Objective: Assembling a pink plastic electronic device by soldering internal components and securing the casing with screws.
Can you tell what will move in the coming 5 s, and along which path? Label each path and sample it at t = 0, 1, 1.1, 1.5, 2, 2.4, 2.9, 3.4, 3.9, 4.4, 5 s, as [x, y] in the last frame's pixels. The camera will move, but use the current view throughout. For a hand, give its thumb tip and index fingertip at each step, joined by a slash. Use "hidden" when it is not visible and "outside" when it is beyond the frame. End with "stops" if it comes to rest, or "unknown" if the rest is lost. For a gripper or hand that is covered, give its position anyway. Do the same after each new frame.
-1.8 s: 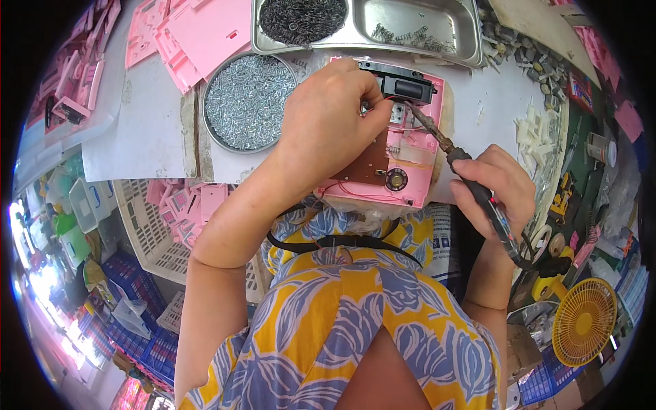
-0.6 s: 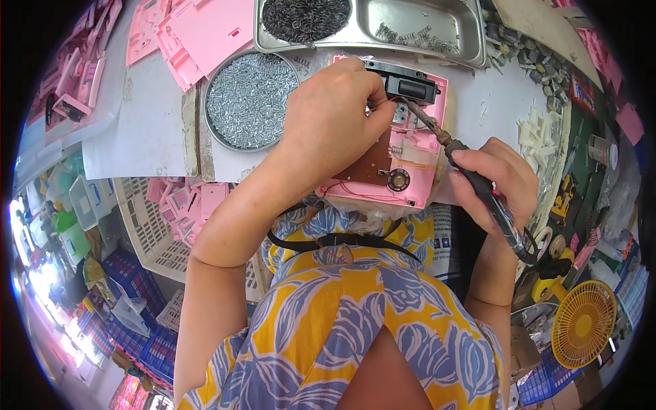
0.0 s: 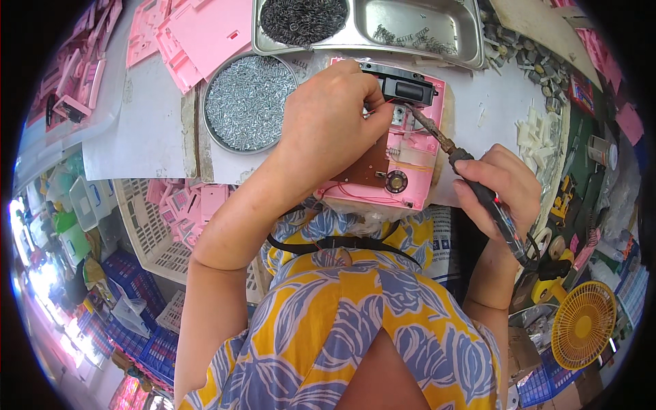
soldering iron: [472, 176] [465, 174] [463, 172] [464, 166] [469, 175] [479, 180] [485, 180] [508, 187] [483, 165] [453, 152] [443, 152]
pink device housing with electronics: [395, 140] [392, 142] [392, 141] [392, 142] [394, 142] [392, 141] [392, 141] [379, 126] stops
left hand: [383, 107]/[369, 105] [383, 106]/[370, 102] [384, 106]/[371, 102] [385, 108]/[373, 106] [384, 104]/[372, 101] [384, 106]/[373, 106] [384, 105]/[374, 103] [402, 163]/[405, 147] [395, 165]/[394, 159] stops
right hand: [455, 181]/[460, 160] [450, 177]/[451, 157] [448, 174]/[449, 154] [447, 170]/[450, 148] [454, 180]/[460, 159] [465, 185]/[476, 164] [471, 185]/[483, 162] [496, 196]/[516, 173] [449, 180]/[475, 140] [428, 164]/[448, 126] [416, 170]/[438, 133]

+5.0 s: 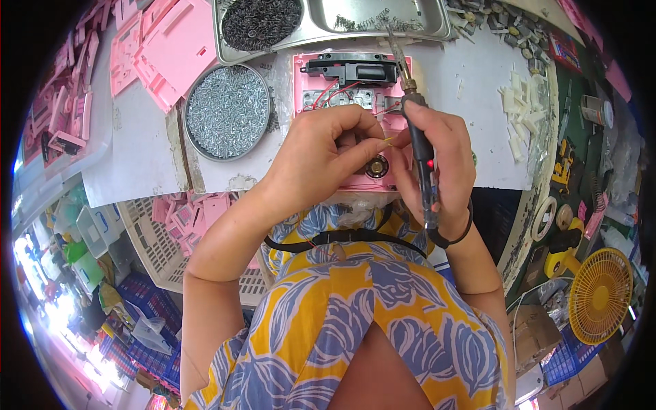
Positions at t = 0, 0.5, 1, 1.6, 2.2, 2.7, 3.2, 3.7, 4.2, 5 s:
soldering iron: [418, 128] [472, 201] [456, 200] [480, 200] [466, 202] [462, 199] [530, 210] [600, 264] hidden hidden
pink device housing with electronics: [351, 105] [351, 105] [351, 105] [351, 105] [351, 105] [351, 105] [351, 105] [351, 105] [351, 105] [365, 129]
left hand: [377, 146]/[373, 142] [363, 155]/[364, 149] [365, 158]/[365, 150] [366, 160]/[369, 150] [365, 165]/[371, 157] [367, 168]/[371, 157] [363, 168]/[368, 159] [361, 161]/[370, 154] [368, 158]/[375, 151] [360, 115]/[380, 96]
right hand: [396, 152]/[406, 108] [462, 204]/[476, 186] [441, 205]/[453, 187] [467, 201]/[481, 184] [454, 209]/[468, 191] [446, 202]/[458, 185] [530, 212]/[538, 198] [606, 251]/[604, 254] [547, 198]/[546, 179] [405, 105]/[424, 108]

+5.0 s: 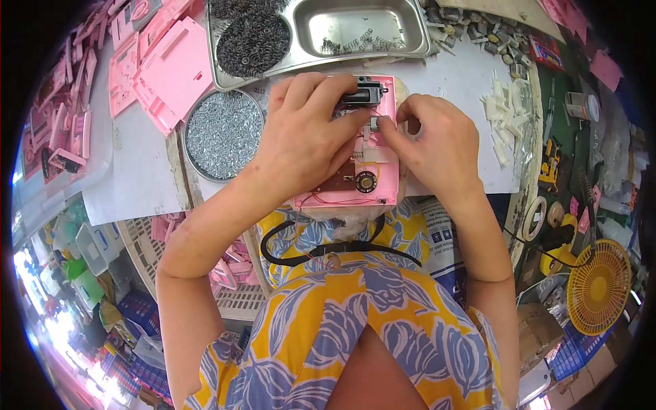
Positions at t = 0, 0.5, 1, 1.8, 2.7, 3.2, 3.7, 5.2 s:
pink plastic back cover: hidden hidden hidden hidden hidden [482, 86] [489, 92] [340, 140]
left hand: [348, 135]/[366, 116] [351, 138]/[371, 118] [348, 140]/[366, 119] [313, 181]/[360, 137] [321, 194]/[351, 138] [390, 188]/[415, 80] [381, 212]/[382, 120] [309, 186]/[283, 133]
right hand: [390, 122]/[408, 124] [392, 125]/[404, 126] [394, 123]/[403, 120] [441, 53]/[443, 61] unknown

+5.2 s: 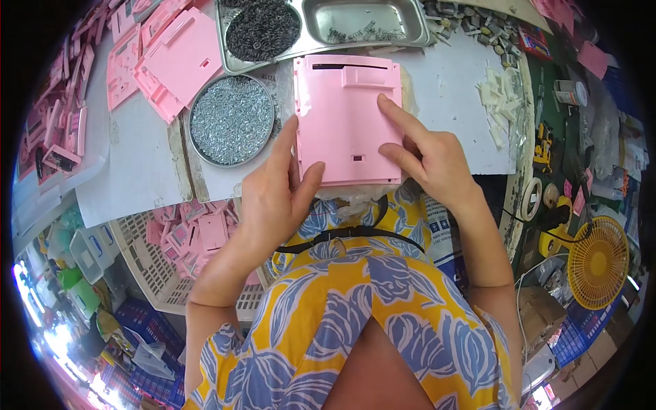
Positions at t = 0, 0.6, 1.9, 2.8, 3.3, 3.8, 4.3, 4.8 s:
gray electric screwdriver: hidden hidden [522, 82] [529, 230] [559, 203] [540, 140] [570, 168] [537, 47]
left hand: [317, 168]/[291, 116] [247, 130]/[239, 117] [263, 115]/[252, 111] [285, 125]/[282, 120] [392, 185]/[397, 171] [371, 148]/[356, 153] [386, 151]/[390, 142] [258, 106]/[250, 102]
right hand: [383, 150]/[384, 102] [487, 28]/[487, 4] [446, 89]/[422, 22] [413, 212]/[430, 195] [521, 249]/[535, 179] [449, 119]/[462, 86] [522, 172]/[529, 99] [454, 22]/outside

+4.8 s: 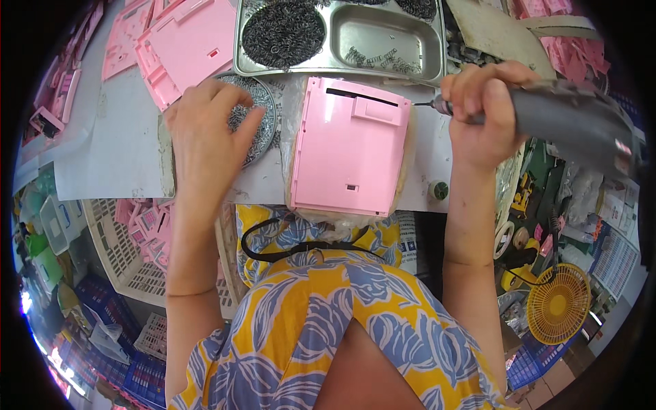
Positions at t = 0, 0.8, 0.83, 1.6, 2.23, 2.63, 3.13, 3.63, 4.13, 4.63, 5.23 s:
gray electric screwdriver: [548, 115] [513, 140] [502, 138] [434, 2] [363, 52] [339, 77] [383, 82] [353, 60] [339, 82] [348, 110] [391, 123]
left hand: [261, 114]/[253, 108] [306, 159]/[305, 148] [312, 162]/[312, 150] [257, 132]/[240, 156] [307, 130]/[302, 127] [304, 138]/[295, 129] [243, 107]/[235, 111] [270, 128]/[249, 109] [304, 151]/[299, 141] [301, 147]/[291, 132] [257, 113]/[252, 109]
right hand: [489, 89]/[504, 68] [511, 183]/[500, 60] [500, 207]/[495, 76] [332, 18]/outside [338, 83]/[294, 10] [302, 108]/[275, 41] [272, 115]/[291, 83] [292, 92]/[274, 31] [341, 109]/[271, 14] [316, 122]/[285, 40] [267, 136]/[283, 109]

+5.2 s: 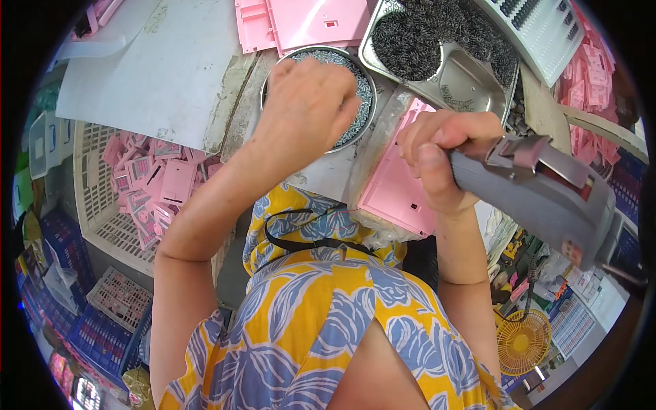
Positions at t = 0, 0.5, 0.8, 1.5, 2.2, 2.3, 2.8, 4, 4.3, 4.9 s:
pink plastic back cover: [406, 172] [406, 172] [406, 172] [424, 180] hidden hidden hidden hidden hidden hidden
gray electric screwdriver: [523, 190] [553, 227] [516, 252] [560, 239] [584, 206] [581, 199] [590, 187] [566, 137] [558, 124] hidden
pink device housing with electronics: hidden hidden hidden hidden hidden hidden hidden [426, 185] [440, 182] [438, 175]
left hand: [353, 103]/[350, 98] [388, 175]/[389, 168] [359, 205]/[348, 195] [416, 172]/[411, 154] [152, 84]/[146, 78] [168, 33]/[163, 34] unknown
right hand: [409, 143]/[440, 131] [515, 244]/[534, 180] [425, 265]/[461, 230] [535, 288]/[553, 257] [581, 236]/[594, 189] [577, 226]/[592, 175] [576, 204]/[601, 197] [448, 199]/[465, 176] [439, 199]/[442, 186] [422, 269]/[419, 250]

